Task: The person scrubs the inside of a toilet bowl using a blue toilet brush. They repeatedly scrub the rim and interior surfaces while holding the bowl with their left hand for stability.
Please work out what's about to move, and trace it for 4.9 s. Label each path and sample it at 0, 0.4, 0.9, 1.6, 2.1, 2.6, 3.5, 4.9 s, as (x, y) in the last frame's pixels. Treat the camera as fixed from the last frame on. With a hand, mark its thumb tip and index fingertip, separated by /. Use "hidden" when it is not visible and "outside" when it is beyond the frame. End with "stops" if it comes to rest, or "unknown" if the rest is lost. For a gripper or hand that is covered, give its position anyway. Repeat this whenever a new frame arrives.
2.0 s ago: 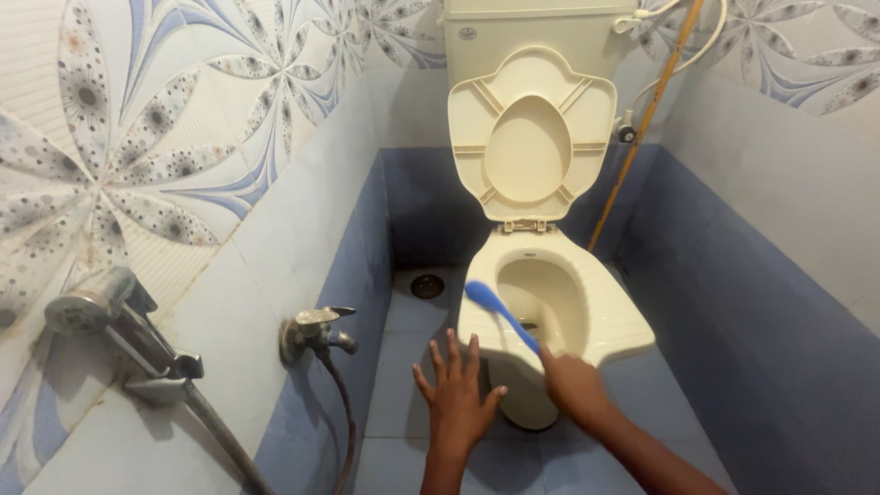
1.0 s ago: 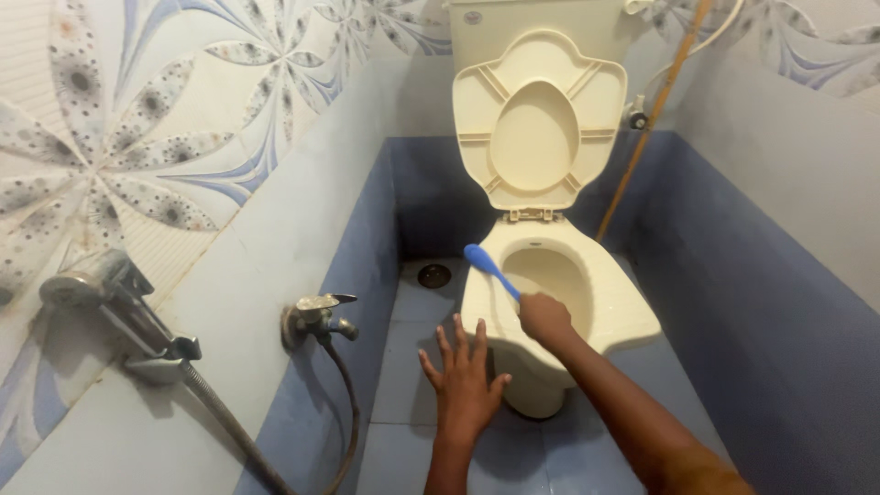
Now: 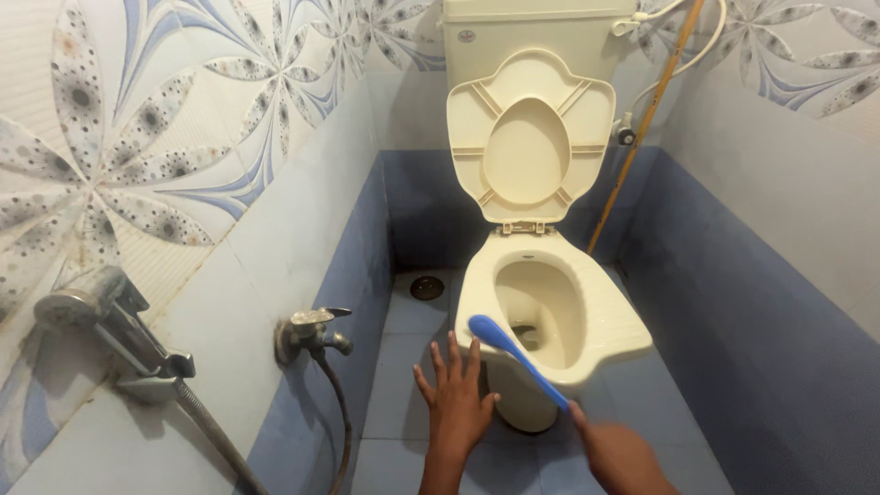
blue toilet brush: (531, 368) (497, 310) (532, 376) (529, 357) (501, 290) (539, 360) (631, 425) (651, 333)
left hand: (496, 398)/(472, 339) (503, 392)/(483, 334) (503, 396)/(484, 337) (504, 390)/(481, 333) (506, 389)/(481, 332) (499, 390)/(473, 334) (509, 388)/(483, 336) (555, 408)/(537, 348)
right hand: (599, 437)/(572, 400) (523, 339)/(521, 336) (601, 440)/(578, 405) (583, 405)/(565, 382) (519, 321)/(521, 319) (599, 412)/(576, 384) outside/(683, 458) (687, 369)/(689, 375)

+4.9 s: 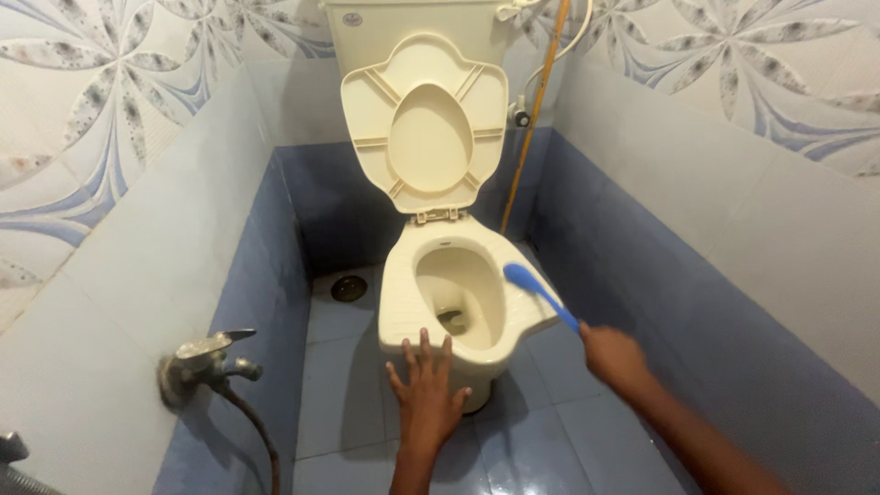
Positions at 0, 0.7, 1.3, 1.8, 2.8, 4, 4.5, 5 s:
blue toilet brush: (555, 305) (550, 315) (558, 325) (514, 265) (565, 342) (485, 253) (460, 257) (458, 253)
left hand: (468, 393)/(447, 337) (449, 391)/(427, 335) (452, 392)/(431, 336) (462, 390)/(450, 336) (492, 391)/(477, 334) (436, 387)/(413, 329) (445, 387)/(422, 329) (460, 384)/(439, 326)
right hand: (587, 335)/(591, 340) (588, 349)/(582, 339) (592, 360)/(586, 347) (542, 295)/(537, 292) (606, 390)/(597, 369) (506, 274)/(507, 280) (492, 266)/(484, 264) (482, 273)/(479, 271)

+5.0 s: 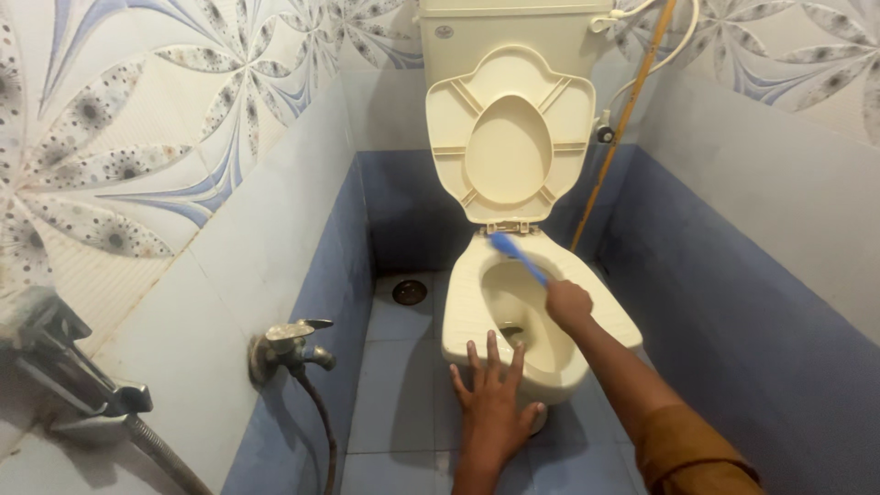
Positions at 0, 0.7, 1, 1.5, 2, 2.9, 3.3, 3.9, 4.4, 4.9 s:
blue toilet brush: (532, 269) (549, 266) (502, 275) (553, 268) (554, 268) (516, 334) (519, 359) (501, 366) (511, 363) (517, 382)
left hand: (541, 410)/(520, 344) (534, 406)/(513, 343) (532, 404)/(510, 343) (525, 406)/(503, 344) (521, 406)/(501, 345) (488, 405)/(458, 346) (469, 409)/(440, 349) (75, 329)/(9, 316) (29, 389)/(17, 356) (231, 421)/(121, 431)
right hand: (558, 292)/(553, 290) (564, 295)/(563, 295) (530, 297)/(525, 296) (567, 289)/(569, 289) (570, 295)/(572, 296) (565, 370)/(549, 354) (569, 398)/(551, 379) (543, 393)/(534, 388) (560, 406)/(544, 388) (550, 416)/(541, 394)

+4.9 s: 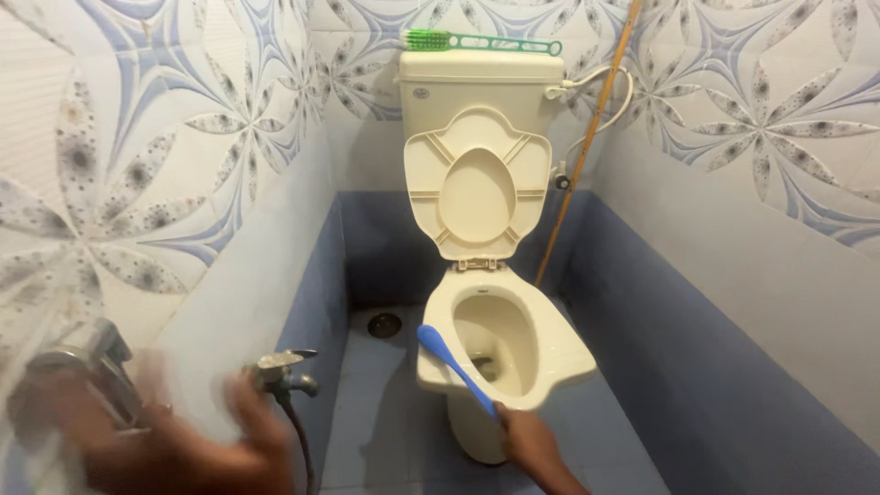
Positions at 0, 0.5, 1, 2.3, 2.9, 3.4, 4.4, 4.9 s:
blue toilet brush: (472, 385) (444, 372) (433, 387) (430, 382) (427, 402) (435, 369) (426, 342) (423, 377)
left hand: (230, 381)/(156, 380) (454, 391)/(463, 405) (426, 413)/(423, 425) (422, 409)/(420, 398) (416, 441)/(416, 422) (427, 410)/(424, 394) (423, 371)/(419, 369) (418, 417)/(415, 398)
right hand: (499, 413)/(493, 396) (453, 417)/(442, 409) (532, 466)/(532, 430) (535, 475)/(533, 437) (514, 390)/(527, 349) (515, 370)/(527, 331) (499, 362)/(508, 331) (504, 374)/(512, 343)

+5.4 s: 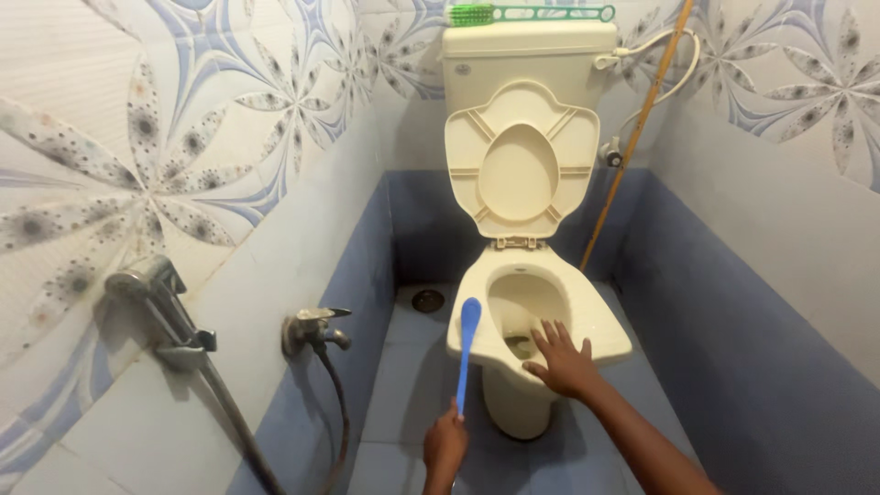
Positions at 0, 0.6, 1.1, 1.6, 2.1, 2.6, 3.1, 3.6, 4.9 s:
blue toilet brush: (463, 375) (450, 367) (466, 304) (481, 341) (474, 381) (580, 366) (653, 393) (610, 311) (602, 292)
left hand: (460, 414)/(456, 395) (445, 405)/(441, 388) (462, 324)/(459, 331) (478, 373)/(476, 364) (476, 409)/(474, 417) (595, 411)/(602, 408) (586, 357)/(589, 306) (562, 367)/(563, 315) (562, 373)/(562, 323)
right hand: (525, 364)/(535, 328) (543, 354)/(554, 319) (554, 355)/(566, 323) (545, 360)/(557, 328) (539, 387)/(549, 360) (603, 429)/(599, 445) (697, 442)/(694, 430) (639, 337)/(634, 333) (631, 317)/(629, 318)

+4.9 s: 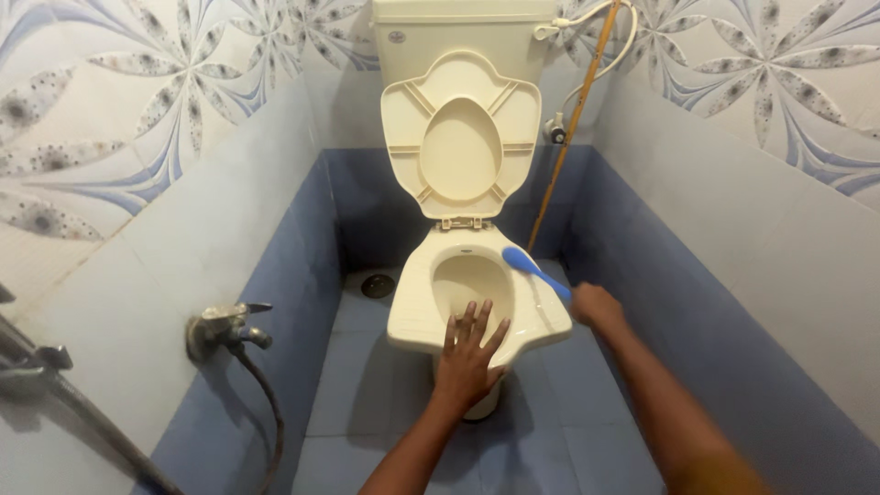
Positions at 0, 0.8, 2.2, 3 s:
blue toilet brush: (551, 282) (559, 291) (525, 422) (553, 313)
left hand: (506, 372)/(507, 320) (495, 374)/(496, 324) (461, 334)/(453, 296) (493, 358)/(488, 317)
right hand: (579, 308)/(578, 307) (589, 317)/(585, 318) (564, 478)/(561, 459) (582, 342)/(575, 337)

